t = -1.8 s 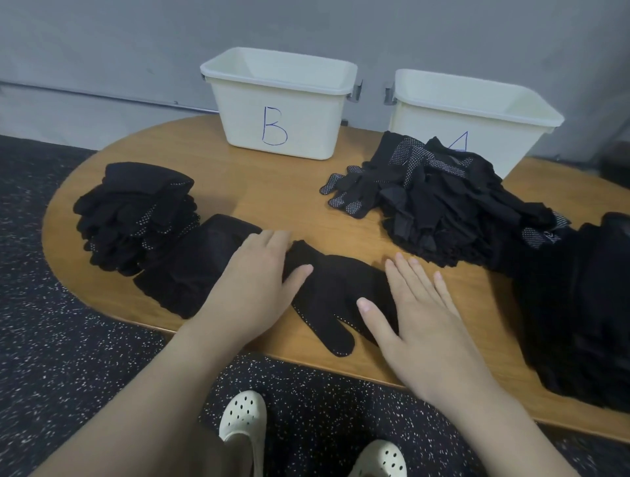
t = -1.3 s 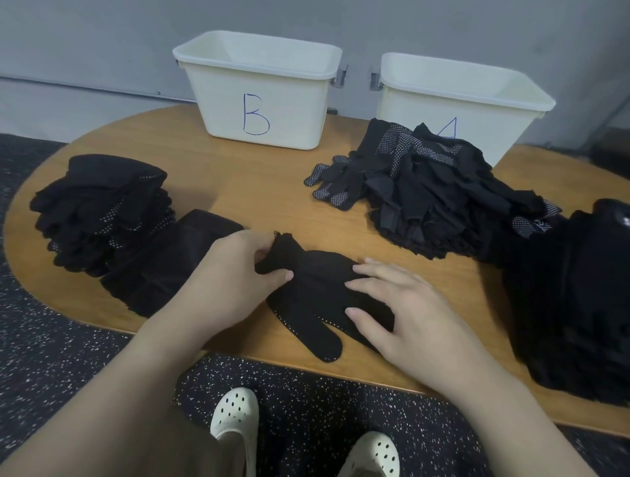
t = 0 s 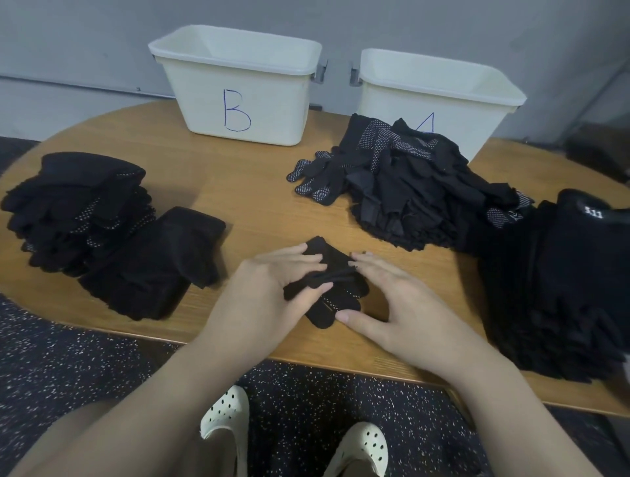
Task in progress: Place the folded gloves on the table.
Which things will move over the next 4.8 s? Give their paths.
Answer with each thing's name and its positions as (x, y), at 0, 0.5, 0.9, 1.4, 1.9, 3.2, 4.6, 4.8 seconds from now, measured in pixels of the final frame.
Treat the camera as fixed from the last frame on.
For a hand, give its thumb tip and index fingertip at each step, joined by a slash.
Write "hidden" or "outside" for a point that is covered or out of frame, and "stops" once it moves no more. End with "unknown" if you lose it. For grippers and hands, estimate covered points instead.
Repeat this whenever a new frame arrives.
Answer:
black full-finger gloves with grip dots: (325, 280) (331, 278) (337, 278) (325, 279) (316, 280) (316, 239) (115, 176) (119, 180)
left hand: (327, 286)/(326, 264) (342, 293)/(334, 239) (338, 291)/(335, 241) (345, 289)/(329, 230) (306, 275)/(297, 235) (287, 250)/(290, 223) (14, 150)/(19, 169) (14, 159)/(23, 164)
right hand: (336, 311)/(345, 251) (340, 312)/(350, 248) (349, 307)/(346, 246) (356, 306)/(332, 264) (348, 265)/(337, 271) (323, 214)/(311, 208) (78, 138)/(84, 129) (82, 144)/(86, 134)

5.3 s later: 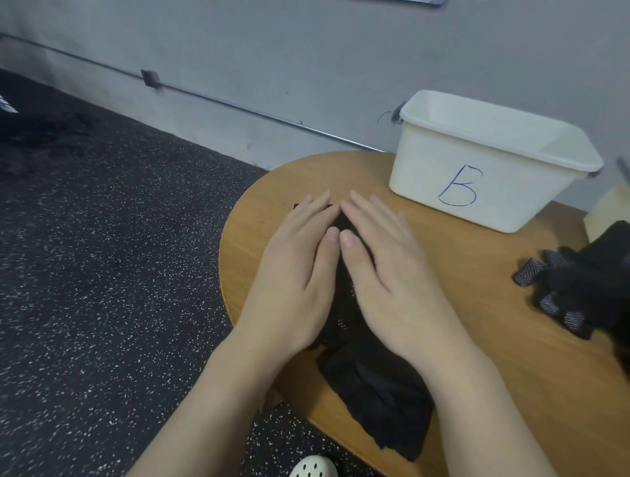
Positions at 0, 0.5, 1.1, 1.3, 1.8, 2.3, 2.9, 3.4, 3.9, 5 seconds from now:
black full-finger gloves with grip dots: (341, 241) (329, 248) (316, 236) stops
black fingerless 5.11 glove: hidden hidden hidden hidden outside outside outside outside (587, 447) outside
black fingerless 5.11 glove: hidden hidden hidden hidden outside outside outside (568, 395) outside outside
left hand: (330, 230)/(340, 200) (310, 254)/(321, 220) (476, 333)/(473, 276) (587, 379)/(596, 335) outside outside (576, 396)/(593, 391) (501, 423)/(507, 416) (560, 460)/(562, 374) outside
right hand: (348, 232)/(341, 199) (335, 263)/(338, 222) (497, 321)/(476, 285) outside outside outside outside (579, 425)/(588, 375) outside outside

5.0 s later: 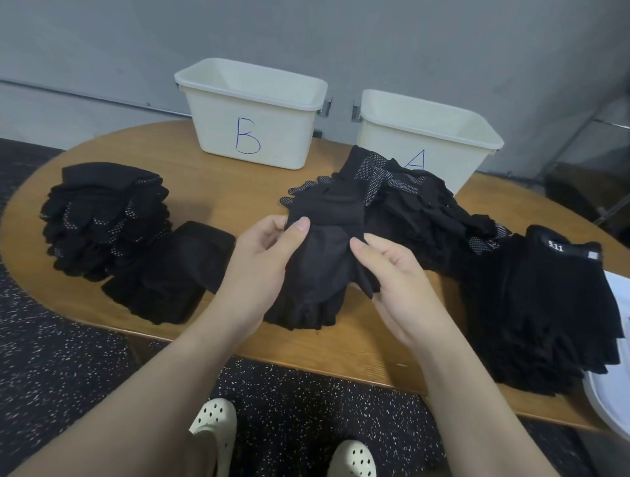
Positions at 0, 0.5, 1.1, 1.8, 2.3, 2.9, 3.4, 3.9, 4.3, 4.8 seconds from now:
black fingerless 5.11 glove: (303, 313) (303, 313) (303, 313) (303, 313) (303, 313) (303, 313) (303, 313) (303, 313) (302, 294) (296, 285)
black fingerless 5.11 glove: (321, 251) (317, 260) (318, 273) (326, 246) (326, 269) (302, 266) (294, 274) (304, 278) (303, 280) (296, 277)
left hand: (303, 222)/(306, 238) (296, 223)/(295, 228) (298, 226)/(301, 230) (363, 263)/(351, 247) (313, 239)/(333, 235) (275, 234)/(273, 228) (268, 243)/(267, 233) (292, 257)/(301, 243) (288, 285)/(295, 239) (292, 282)/(295, 233)
right hand: (354, 241)/(330, 243) (352, 265)/(341, 269) (339, 241)/(322, 234) (374, 216)/(332, 236) (351, 239)/(338, 234) (319, 235)/(338, 263) (318, 248)/(328, 259) (315, 253)/(327, 259) (317, 261)/(325, 253) (301, 267)/(307, 231)

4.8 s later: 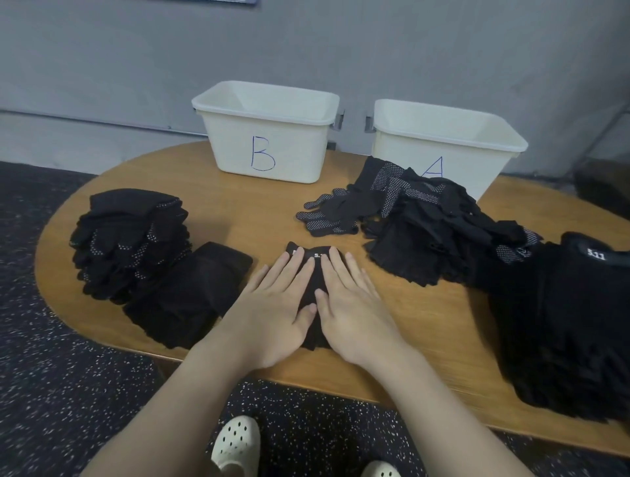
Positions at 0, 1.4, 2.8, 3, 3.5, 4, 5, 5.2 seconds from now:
black fingerless 5.11 glove: (315, 305) (316, 311) (313, 270) (313, 254) (303, 239) (341, 250) (477, 232) (550, 240)
black fingerless 5.11 glove: (315, 295) (318, 301) (322, 264) (324, 250) (329, 248) (373, 256) (465, 254) (526, 257)
left hand: (311, 300)/(312, 249) (299, 255)/(296, 253) (303, 241)/(313, 250) (308, 251)/(306, 246) (304, 282)/(308, 289) (360, 283)/(362, 264) (446, 242)/(442, 244) (497, 254)/(515, 220)
right hand: (320, 284)/(325, 247) (322, 258)/(346, 272) (327, 230)/(317, 221) (332, 218)/(324, 210) (352, 207)/(336, 197) (402, 211)/(384, 193) (507, 239)/(571, 208) (547, 243)/(593, 249)

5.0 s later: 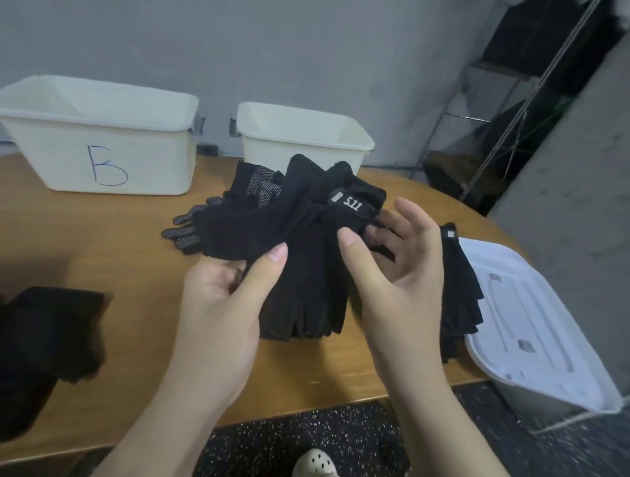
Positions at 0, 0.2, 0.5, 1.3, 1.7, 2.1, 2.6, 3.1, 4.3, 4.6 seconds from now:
black fingerless 5.11 glove: (293, 241) (344, 241) (385, 243) (385, 246) (375, 278) (390, 274) (452, 261) (443, 271) (426, 277) (423, 280)
black fingerless 5.11 glove: (310, 256) (355, 251) (379, 251) (427, 203) (387, 212) (384, 202) (446, 203) (434, 220) hidden hidden
left hand: (285, 250)/(288, 250) (329, 254)/(339, 220) (369, 260)/(371, 222) (334, 256)/(337, 213) (334, 252)/(343, 257) (363, 256)/(365, 250) (421, 259)/(417, 248) (424, 272)/(413, 264) (394, 285)/(401, 284) (357, 294)/(366, 288)
right hand: (341, 236)/(388, 201) (369, 235)/(404, 234) (386, 242)/(391, 223) (397, 235)/(387, 219) (392, 253)/(373, 241) (394, 231)/(405, 214) (471, 221)/(458, 220) (455, 233)/(453, 229) (397, 263)/(401, 226) (418, 253)/(430, 211)

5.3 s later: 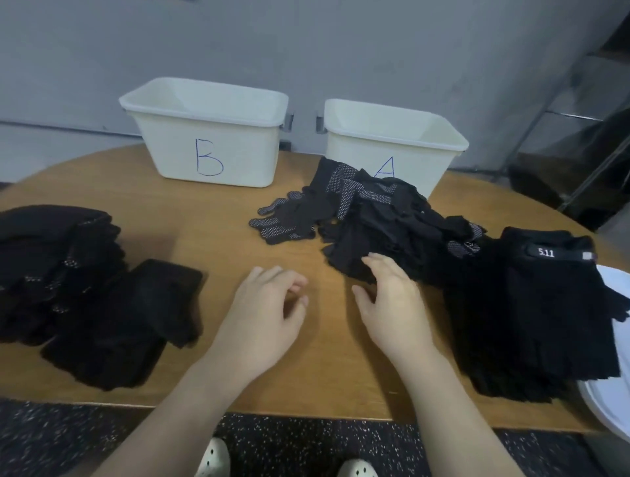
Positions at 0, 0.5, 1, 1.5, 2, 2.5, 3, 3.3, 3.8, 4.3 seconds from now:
black fingerless 5.11 glove: (359, 251) (361, 255) (349, 275) (311, 297) (278, 330) (267, 337) (272, 330) (267, 336) (275, 334) (224, 292)
black fingerless glove: hidden hidden (374, 252) (351, 276) (333, 271) (333, 270) (377, 279) stops
left hand: (305, 294)/(310, 280) (324, 269)/(324, 266) (330, 263)/(329, 281) (292, 287)/(293, 296) (240, 336)/(238, 346) (243, 335)/(237, 311) (297, 370)/(276, 313) (307, 399)/(293, 308) (314, 385)/(290, 323) (247, 308)/(230, 263)
right hand: (357, 287)/(363, 258) (370, 259)/(365, 250) (343, 297)/(335, 296) (336, 285)/(337, 263) (338, 280)/(334, 261) (334, 275)/(329, 261) (306, 305)/(306, 276) (318, 302)/(315, 280) (278, 294)/(296, 305) (246, 264)/(237, 269)

